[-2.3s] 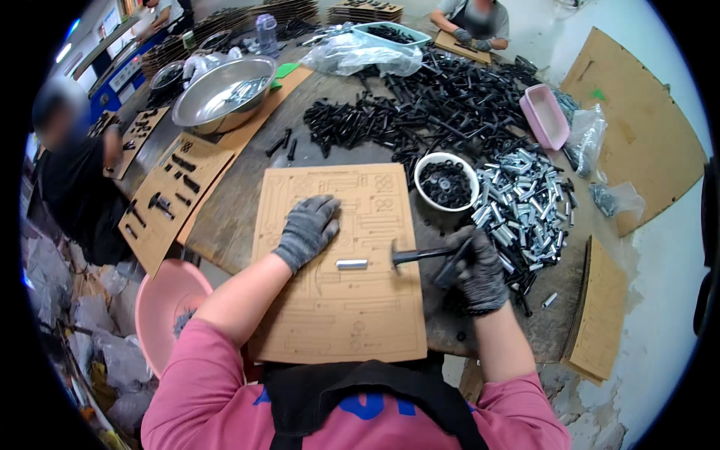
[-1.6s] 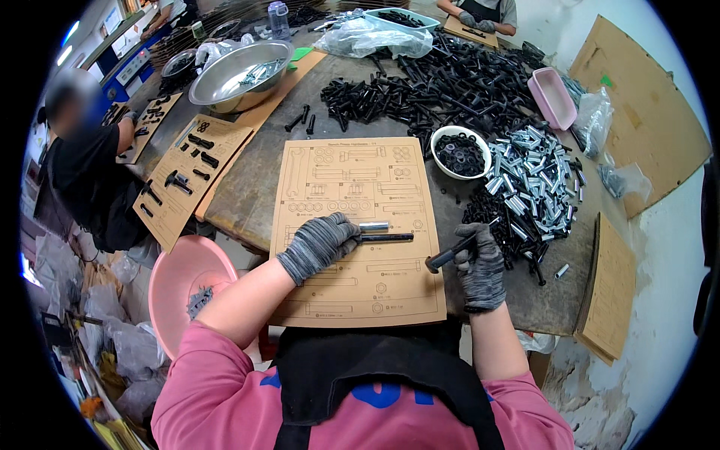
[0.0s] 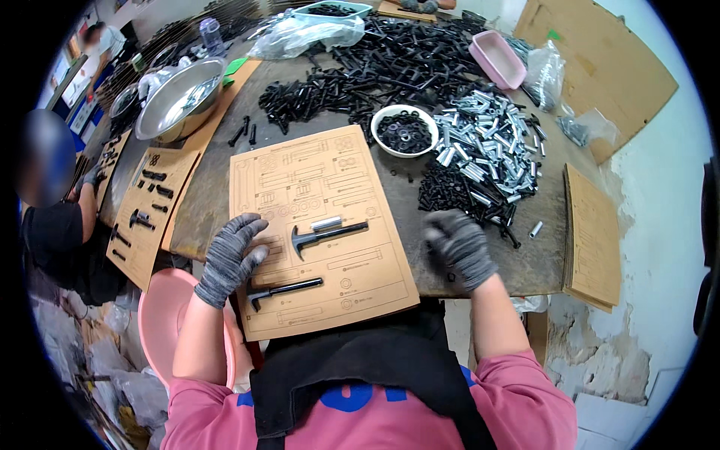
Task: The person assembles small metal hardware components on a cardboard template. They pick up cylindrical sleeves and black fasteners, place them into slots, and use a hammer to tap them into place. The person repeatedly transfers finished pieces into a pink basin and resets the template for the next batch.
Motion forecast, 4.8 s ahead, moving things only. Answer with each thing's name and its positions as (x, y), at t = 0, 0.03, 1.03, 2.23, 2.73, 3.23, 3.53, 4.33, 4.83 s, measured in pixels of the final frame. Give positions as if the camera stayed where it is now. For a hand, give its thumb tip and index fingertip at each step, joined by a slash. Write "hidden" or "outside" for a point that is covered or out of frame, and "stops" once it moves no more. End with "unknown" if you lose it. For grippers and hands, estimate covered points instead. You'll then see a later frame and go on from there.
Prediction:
long black bolt: hidden hidden hidden hidden hidden hidden hidden (397, 234) (294, 317)
slim black bolt: hidden hidden hidden (372, 193) (340, 186) (352, 198) stops
pair of thick black bolts: hidden hidden (497, 224) (328, 175) (320, 172) (348, 178) stops
left hand: (266, 253)/(264, 224) (272, 248)/(270, 220) (269, 211)/(270, 197) (325, 186)/(327, 178) (315, 184)/(313, 176) (343, 189)/(342, 174) (343, 190)/(342, 176) (330, 199)/(330, 191) (313, 198)/(313, 191)
right hand: (434, 234)/(435, 221) (455, 229)/(459, 216) (498, 220)/(493, 209) (367, 174)/(366, 171) (364, 183)/(346, 164) (398, 193)/(393, 166) (405, 209)/(401, 181) (405, 229)/(406, 229) (309, 321)/(305, 308)

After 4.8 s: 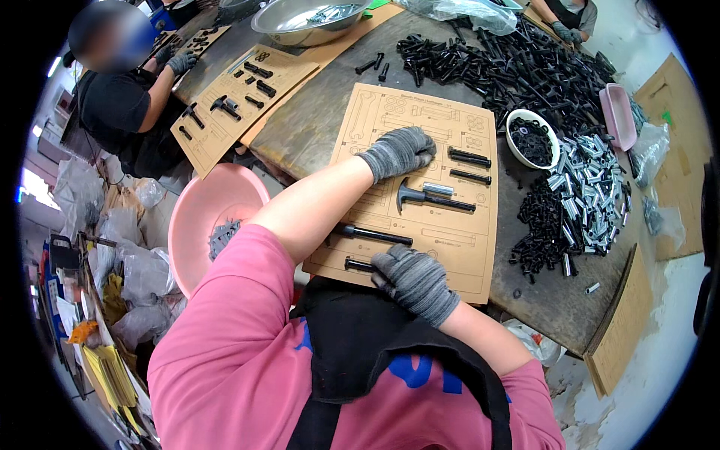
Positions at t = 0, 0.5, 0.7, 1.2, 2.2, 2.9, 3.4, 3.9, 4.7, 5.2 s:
bunch of small black screws: hidden hidden hidden (519, 262) (414, 141) (425, 147) (415, 148) (418, 149) (415, 147) (423, 147)
left hand: (430, 159)/(431, 153) (426, 159)/(429, 153) (438, 160)/(442, 152) (507, 261)/(511, 256) (401, 140)/(411, 139) (401, 144)/(405, 140) (399, 147)/(401, 140) (401, 150)/(403, 130) (406, 155)/(407, 138) (421, 156)/(418, 143)
right hand: (376, 275)/(379, 261) (402, 268)/(406, 255) (502, 263)/(509, 251) (523, 279)/(531, 269) (483, 195)/(482, 189) (435, 144)/(438, 137) (431, 145)/(430, 140) (431, 140)/(429, 133) (440, 148)/(435, 141) (443, 145)/(439, 140)

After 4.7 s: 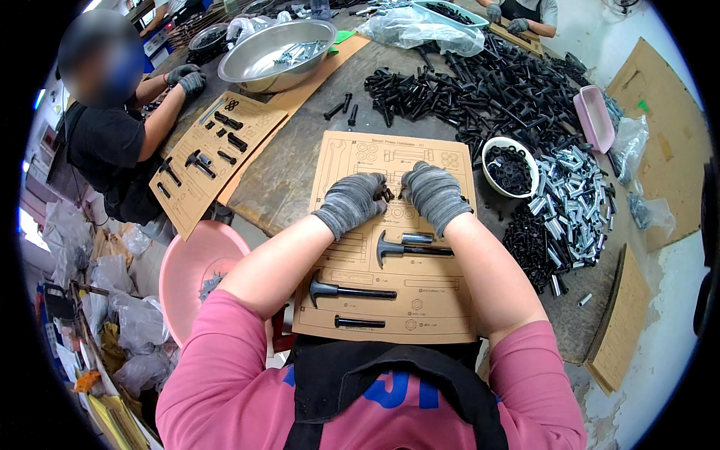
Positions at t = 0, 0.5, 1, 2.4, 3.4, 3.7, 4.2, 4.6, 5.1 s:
bunch of small black screws: hidden hidden hidden (516, 278) (355, 186) (362, 186) (347, 189) (358, 190) (356, 188)
left hand: (381, 203)/(381, 184) (396, 201)/(392, 188) (395, 201)/(395, 189) (496, 268)/(502, 263) (345, 187)/(345, 177) (367, 191)/(355, 181) (347, 197)/(351, 184) (359, 201)/(358, 188) (361, 197)/(356, 179)
right hand: (415, 190)/(409, 183) (418, 187)/(413, 181) (434, 179)/(436, 173) (516, 292)/(518, 285) (494, 245)/(497, 240) (389, 188)/(392, 182) (362, 196)/(364, 190) (376, 187)/(376, 184) (376, 184)/(375, 177)

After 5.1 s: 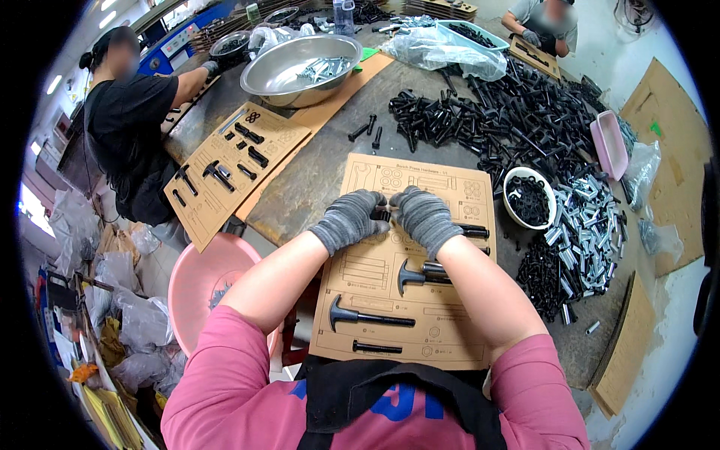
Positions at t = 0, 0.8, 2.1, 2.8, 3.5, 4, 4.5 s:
pair of short black bolts: (363, 128) (369, 121) (396, 193) stops
pair of short black bolts: hidden (410, 127) (442, 189) (430, 203) stops
left hand: (385, 223)/(380, 204) (363, 127)/(355, 124) (380, 195)/(387, 184) (381, 202)/(394, 191) (238, 274)/(239, 268) (254, 313)/(236, 290) (258, 304)/(244, 284)
right hand: (400, 209)/(399, 202) (409, 142)/(417, 131) (455, 179)/(458, 173) (437, 210)/(433, 196) (478, 233)/(476, 216) (484, 269)/(483, 250) (462, 271)/(463, 250)

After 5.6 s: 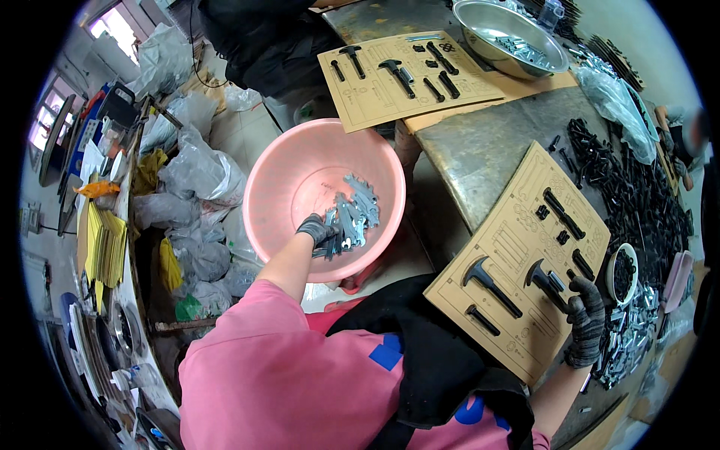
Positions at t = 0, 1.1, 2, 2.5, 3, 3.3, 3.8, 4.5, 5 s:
flat silver wrench: (333, 234) (443, 193) (544, 197) (540, 155) (539, 169) (540, 173) (538, 174) (541, 193) (541, 193)
bunch of black washers: hidden hidden hidden hidden hidden hidden (623, 267) (580, 188) (553, 183)
left hand: (336, 227)/(325, 226) (443, 205)/(443, 204) (541, 189)/(536, 194) (527, 153)/(528, 139) (521, 174)/(514, 163) (520, 181)/(514, 170) (523, 187)/(514, 173) (570, 182)/(571, 181) (547, 173)/(541, 167)
right hand: (573, 301)/(577, 284) (503, 290)/(508, 271) (564, 289)/(572, 275) (610, 266)/(618, 260) (613, 271)/(616, 261) (613, 269)/(614, 260) (621, 263)/(622, 258) (576, 185)/(572, 179) (551, 183)/(555, 183)

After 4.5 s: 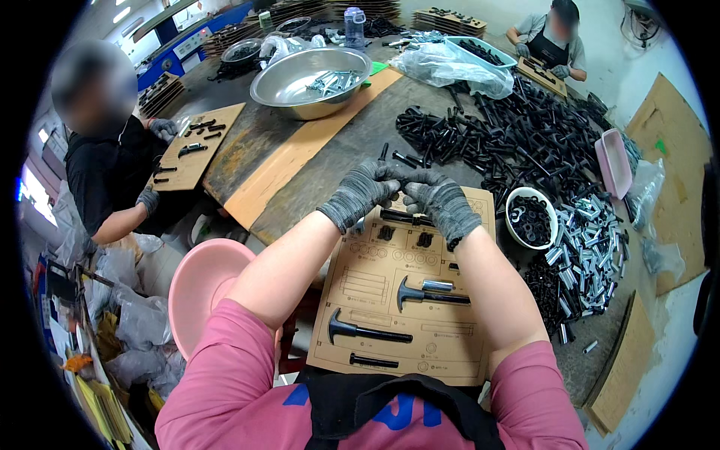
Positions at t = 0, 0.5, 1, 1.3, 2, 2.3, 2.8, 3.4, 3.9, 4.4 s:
printed cardboard template: (412, 278) (412, 278) (412, 278) (412, 278) (412, 278) (418, 279) (417, 278) (386, 274) (296, 245) (271, 225)
black T-head bolt: (432, 297) (432, 297) (432, 297) (432, 297) (432, 297) (436, 299) (431, 295) (392, 292) (299, 254) (270, 232)
black T-head bolt: (369, 333) (369, 333) (369, 333) (369, 333) (369, 333) (367, 332) (363, 329) (324, 321) (240, 275) (219, 250)
long black bolt: (374, 361) (374, 361) (374, 361) (374, 361) (374, 361) (374, 362) (368, 359) (327, 351) (239, 302) (217, 272)
slim black bolt: (468, 268) (468, 268) (468, 268) (468, 268) (468, 268) (468, 269) (464, 265) (433, 267) (342, 233) (309, 214)
pair of thick black bolts: (468, 248) (468, 248) (468, 248) (468, 248) (468, 248) (466, 248) (461, 246) (433, 245) (347, 213) (316, 197)
bunch of small black screws: (424, 240) (424, 240) (424, 240) (424, 240) (424, 240) (423, 241) (418, 238) (388, 235) (306, 204) (282, 189)
bunch of small black screws: (386, 233) (386, 233) (386, 233) (386, 233) (386, 233) (385, 233) (381, 232) (349, 226) (273, 198) (256, 183)
pair of short black bolts: (395, 216) (395, 216) (395, 216) (395, 216) (395, 216) (397, 215) (393, 214) (363, 209) (288, 184) (271, 171)
pair of short black bolts: (423, 222) (423, 222) (423, 222) (423, 222) (423, 222) (432, 221) (428, 219) (401, 218) (321, 189) (298, 177)
flat silver wrench: (360, 225) (360, 225) (360, 225) (360, 225) (360, 225) (367, 207) (364, 208) (328, 202) (260, 179) (248, 168)
bunch of black washers: (402, 187) (393, 192) (392, 193) (394, 193) (392, 194) (394, 194) (392, 193) (362, 189) (291, 167) (275, 157)
left hand: (396, 186)/(400, 183) (387, 184)/(380, 182) (379, 191)/(386, 188) (384, 196)/(387, 192) (367, 197)/(365, 188) (309, 291)/(307, 275) (304, 328)/(305, 310) (275, 311)/(283, 302) (217, 295)/(235, 272) (213, 270)/(225, 253)
right hand: (406, 183)/(402, 179) (397, 190)/(404, 185) (407, 196)/(403, 192) (402, 195)/(405, 191) (529, 213)/(536, 201) (497, 293)/(497, 281) (478, 299)/(478, 282) (451, 307)/(445, 287) (370, 279)/(366, 264) (345, 263)/(334, 246)

